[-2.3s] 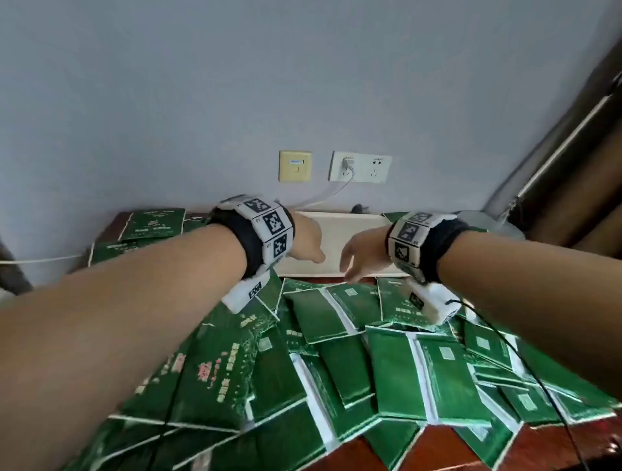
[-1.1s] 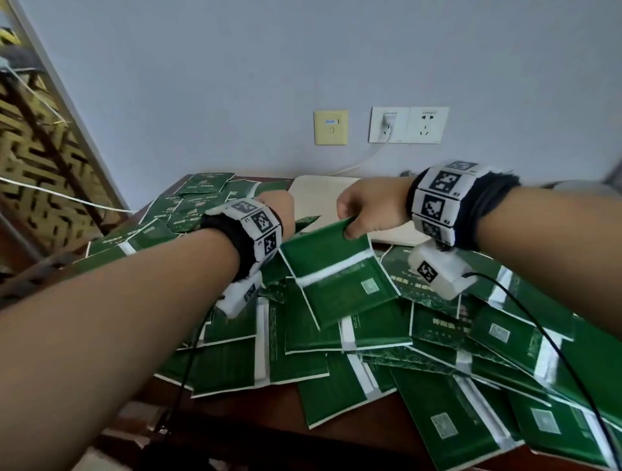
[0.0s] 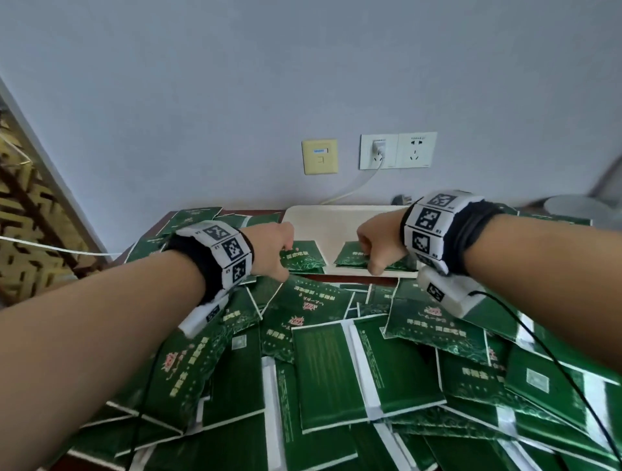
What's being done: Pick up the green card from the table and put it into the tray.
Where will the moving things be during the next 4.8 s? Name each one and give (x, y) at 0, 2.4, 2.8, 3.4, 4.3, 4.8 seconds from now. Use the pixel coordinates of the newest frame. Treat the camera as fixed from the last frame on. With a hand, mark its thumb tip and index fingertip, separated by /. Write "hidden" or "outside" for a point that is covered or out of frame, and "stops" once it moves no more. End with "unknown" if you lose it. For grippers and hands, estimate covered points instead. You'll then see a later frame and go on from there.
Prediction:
green card: (301, 256) hidden (316, 214) (311, 217) stops
green card: (363, 255) hidden hidden (360, 217) stops
green card: (364, 370) (364, 370) (364, 370) (364, 370) (325, 331) (290, 323)
green card: (437, 320) (437, 320) (437, 320) (437, 320) (403, 312) (372, 298)

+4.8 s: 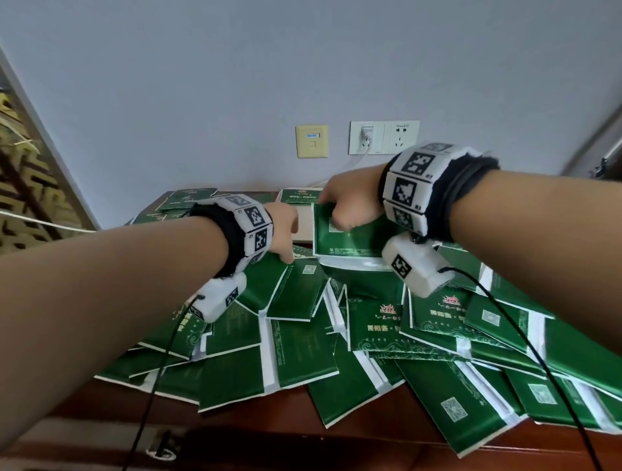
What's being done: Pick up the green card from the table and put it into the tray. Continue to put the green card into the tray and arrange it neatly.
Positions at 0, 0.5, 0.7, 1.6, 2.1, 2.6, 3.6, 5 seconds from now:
green card: (282, 286) (297, 289) (298, 304) (313, 248) (320, 217) (314, 217) (301, 211) (301, 211)
green card: (355, 251) (366, 271) (363, 269) (367, 243) (354, 219) (362, 215) (347, 211) (347, 211)
green card: (296, 284) (296, 284) (296, 284) (296, 284) (296, 284) (296, 284) (296, 284) (304, 261)
left hand: (294, 259)/(290, 231) (307, 263)/(303, 239) (338, 278)/(309, 272) (305, 274)/(300, 245) (301, 230)/(312, 207) (316, 232)/(327, 223) (311, 228)/(318, 218) (307, 276)/(312, 234)
right hand: (331, 203)/(335, 210) (355, 258)/(340, 253) (355, 289)/(354, 264) (359, 256)/(357, 238) (360, 226)/(357, 214) (355, 234)/(352, 225) (343, 229)/(340, 209) (357, 311)/(366, 287)

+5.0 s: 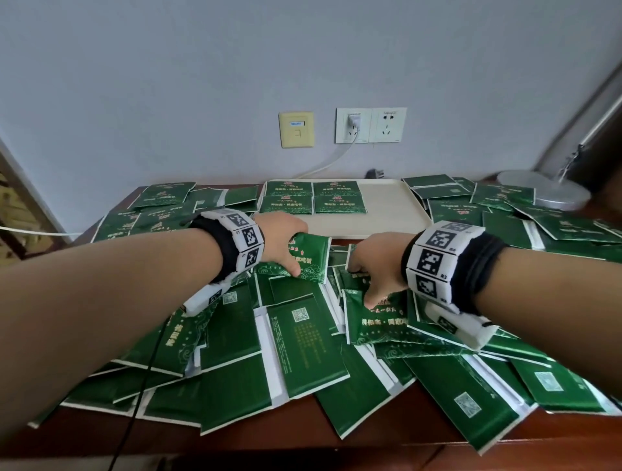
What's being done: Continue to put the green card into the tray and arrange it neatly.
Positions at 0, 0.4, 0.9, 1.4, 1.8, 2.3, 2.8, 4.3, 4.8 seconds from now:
green card: (297, 257) (300, 228) (263, 268) (272, 261) (276, 257) (290, 210) (295, 222) stops
green card: (376, 313) (379, 310) (371, 301) (336, 252) (337, 267) (339, 218) stops
left hand: (303, 274)/(306, 229) (310, 242)/(304, 197) (279, 266)/(275, 233) (278, 297)/(254, 255) (264, 291)/(264, 246) (281, 231)/(292, 189) (304, 236)/(308, 213) (294, 226)/(301, 215) (288, 231)/(299, 223)
right hand: (360, 309)/(366, 283) (377, 363)/(349, 264) (345, 309)/(341, 284) (332, 271)/(355, 228) (345, 264)/(351, 244) (355, 250)/(345, 207) (341, 233)/(333, 206) (337, 239)/(325, 219) (343, 232)/(345, 205)

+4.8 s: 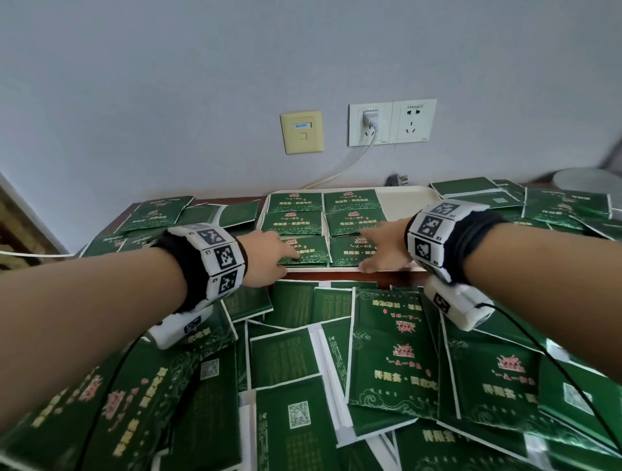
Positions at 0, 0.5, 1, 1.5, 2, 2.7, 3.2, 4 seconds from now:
green card: (394, 350) (394, 350) (394, 350) (394, 350) (394, 350) (385, 344) (385, 330) (364, 329)
green card: (311, 302) (311, 302) (311, 302) (311, 302) (311, 302) (335, 317) (327, 321) (236, 356)
left hand: (290, 264)/(304, 251) (272, 272)/(271, 265) (266, 279)/(267, 272) (254, 275)/(265, 263) (243, 270)/(243, 264) (342, 370)/(329, 318) (307, 315)/(299, 311) (193, 323)/(220, 332)
right hand: (359, 264)/(360, 226) (354, 253)/(372, 226) (356, 256)/(373, 226) (360, 265)/(376, 251) (352, 276)/(364, 250) (387, 434)/(362, 312) (382, 327)/(379, 308) (331, 313)/(357, 285)

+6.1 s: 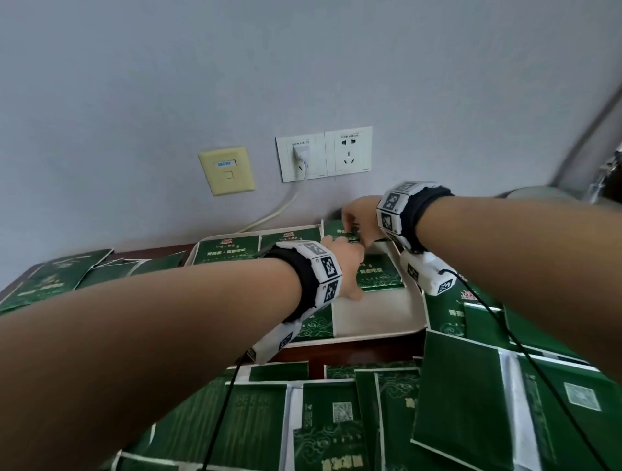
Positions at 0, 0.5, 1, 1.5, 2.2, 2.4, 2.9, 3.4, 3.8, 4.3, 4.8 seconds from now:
green card: (375, 272) (375, 266) (355, 272) stops
green card: outside outside outside outside outside outside outside outside outside outside (180, 456)
green card: (328, 437) (328, 437) (328, 437) (328, 437) (395, 419) (396, 437) (372, 415) (325, 367) (284, 382) (272, 385) (299, 367)
left hand: (364, 298)/(355, 261) (359, 281)/(356, 255) (317, 295)/(320, 272) outside/(230, 450) outside/(220, 446) (225, 467)/(198, 448) (177, 467)/(198, 419) (93, 420)/(129, 399) outside/(169, 452) outside/(173, 419) outside/(183, 403)

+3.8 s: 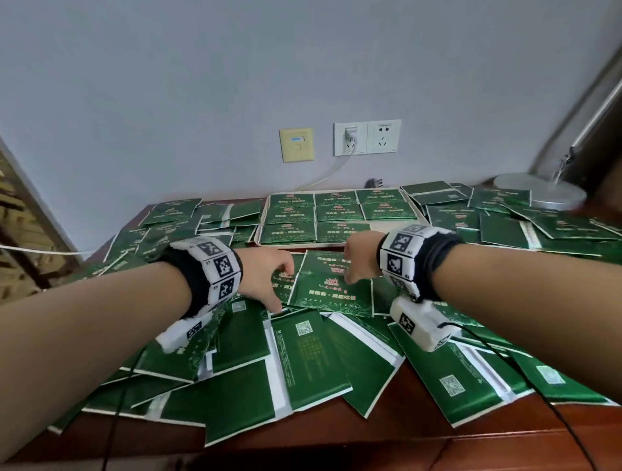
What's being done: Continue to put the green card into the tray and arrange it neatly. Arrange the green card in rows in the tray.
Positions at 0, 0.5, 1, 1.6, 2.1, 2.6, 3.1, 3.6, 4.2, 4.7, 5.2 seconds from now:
green card: (284, 276) (288, 290) (297, 278) (295, 269) (344, 220) (349, 229) (350, 231) (340, 229) stops
green card: (334, 282) (331, 273) (352, 259) (339, 256) (394, 214) (398, 225) (394, 225) (395, 229) (395, 229) (395, 229) hidden
green card: hidden hidden (345, 291) (345, 291) (345, 291) (345, 291) (345, 291) (345, 291) (319, 277) (326, 277) (343, 287)
left hand: (283, 309)/(293, 274) (287, 312)/(290, 264) (291, 305)/(295, 257) (289, 291)/(288, 245) (342, 241)/(332, 204) (352, 238)/(356, 211) (352, 236)/(363, 219) (339, 257)/(345, 243) (293, 339)/(300, 298) (300, 345)/(307, 298) (300, 347)/(328, 316)
right hand: (343, 279)/(354, 261) (327, 298)/(331, 266) (353, 271)/(359, 252) (349, 297)/(339, 241) (411, 237)/(399, 201) (402, 239)/(387, 209) (398, 233)/(379, 219) (384, 248)/(370, 223) (307, 320)/(306, 272) (307, 312)/(298, 266) (332, 300)/(306, 269)

